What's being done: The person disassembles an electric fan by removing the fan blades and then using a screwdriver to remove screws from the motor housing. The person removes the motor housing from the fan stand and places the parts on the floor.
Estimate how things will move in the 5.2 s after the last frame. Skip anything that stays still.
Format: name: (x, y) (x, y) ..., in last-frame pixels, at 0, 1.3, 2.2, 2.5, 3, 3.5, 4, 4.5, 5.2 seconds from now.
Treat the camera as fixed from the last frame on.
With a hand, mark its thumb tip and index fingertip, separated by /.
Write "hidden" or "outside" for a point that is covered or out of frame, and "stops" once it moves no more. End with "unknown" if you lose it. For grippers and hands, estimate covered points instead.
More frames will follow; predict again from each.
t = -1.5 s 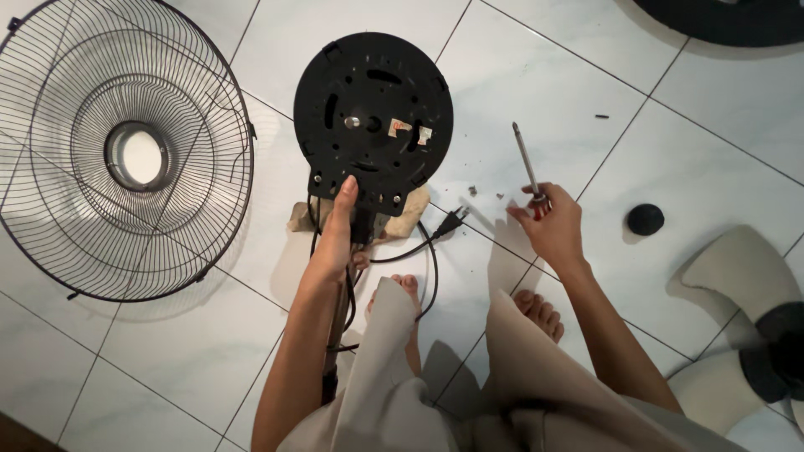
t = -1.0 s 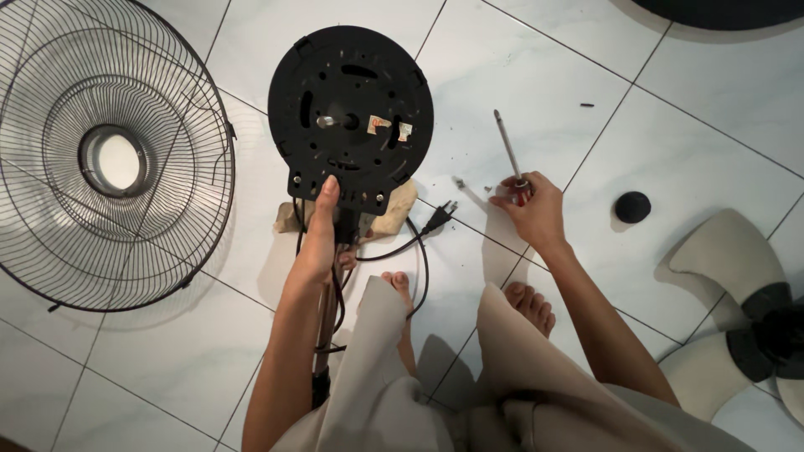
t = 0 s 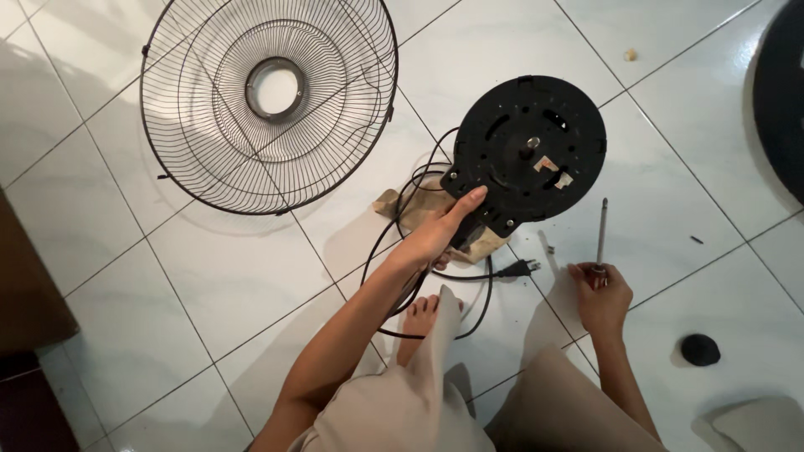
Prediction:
black fan motor housing with pole and cord: (529, 151) (525, 149) (519, 161) (508, 187) (532, 212) (535, 221) (541, 223) (536, 227) (538, 229)
screwdriver with red flag-patterned handle: (599, 259) (603, 256) (682, 235) (675, 186) (668, 204) (671, 224) (678, 216) (673, 218) (615, 196)
small metal screw: hidden hidden hidden hidden (593, 196) (601, 211) (606, 202) (599, 206) (573, 192)
left hand: (479, 191)/(483, 214) (476, 187)/(480, 209) (473, 200)/(472, 220) (460, 224)/(467, 261) (481, 259)/(473, 277) (481, 273)/(473, 286) (482, 276)/(472, 293) stops
right hand: (572, 266)/(580, 271) (576, 264)/(584, 269) (624, 241)/(626, 247) (603, 195)/(613, 192) (602, 203)/(614, 206) (607, 220)/(620, 218) (615, 212)/(623, 212) (607, 215)/(616, 217) (586, 201)/(592, 199)

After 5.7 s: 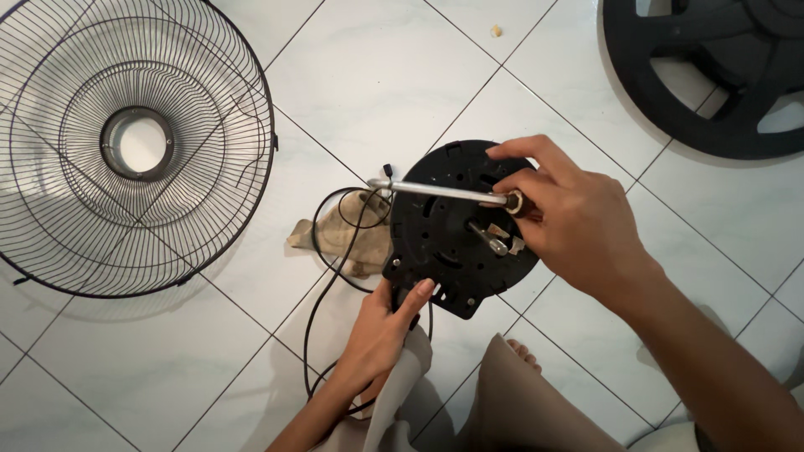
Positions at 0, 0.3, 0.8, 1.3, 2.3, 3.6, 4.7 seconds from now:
screwdriver with red flag-patterned handle: (492, 200) (479, 211) (505, 203) (486, 213) (604, 210) (549, 191) (554, 189)
small metal screw: hidden hidden hidden hidden (491, 190) (498, 200) (497, 206)
right hand: (501, 209)/(506, 199) (496, 212)/(507, 205) (501, 213)/(498, 199) (501, 217)/(504, 202) (643, 255)/(610, 205) (683, 209)/(679, 210) (652, 193)/(675, 166)

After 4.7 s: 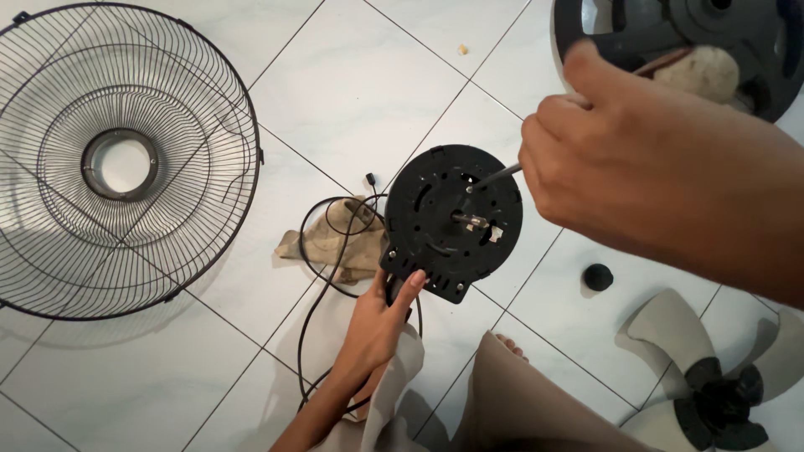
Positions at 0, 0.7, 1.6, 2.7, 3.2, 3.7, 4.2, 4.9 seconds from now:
black fan motor housing with pole and cord: (452, 217) (430, 179) (399, 175) (392, 180) (391, 186) (401, 167) (406, 175) (409, 182)
screwdriver with red flag-patterned handle: (518, 168) (529, 159) (531, 180) (515, 180) (532, 205) (487, 212) (469, 220) (521, 187)
small metal screw: (469, 188) (460, 155) (447, 157) (447, 162) (445, 169) (416, 143) (418, 151) (422, 160)
small metal screw: hidden hidden (458, 232) (458, 232) (458, 232) (458, 232) (450, 229) (475, 197)
left hand: (422, 272)/(406, 265) (400, 283)/(372, 231) (376, 264)/(354, 220) (379, 272)/(359, 223) (378, 275)/(355, 226) (405, 258)/(378, 234) (407, 264)/(381, 239) (401, 255)/(385, 248)
right hand: (602, 164)/(617, 138) (633, 152)/(643, 129) (577, 182)/(567, 163) (517, 186)/(558, 209) (518, 184)/(534, 238) (459, 235)/(472, 233) (457, 235)/(463, 238) (474, 210)/(481, 200)

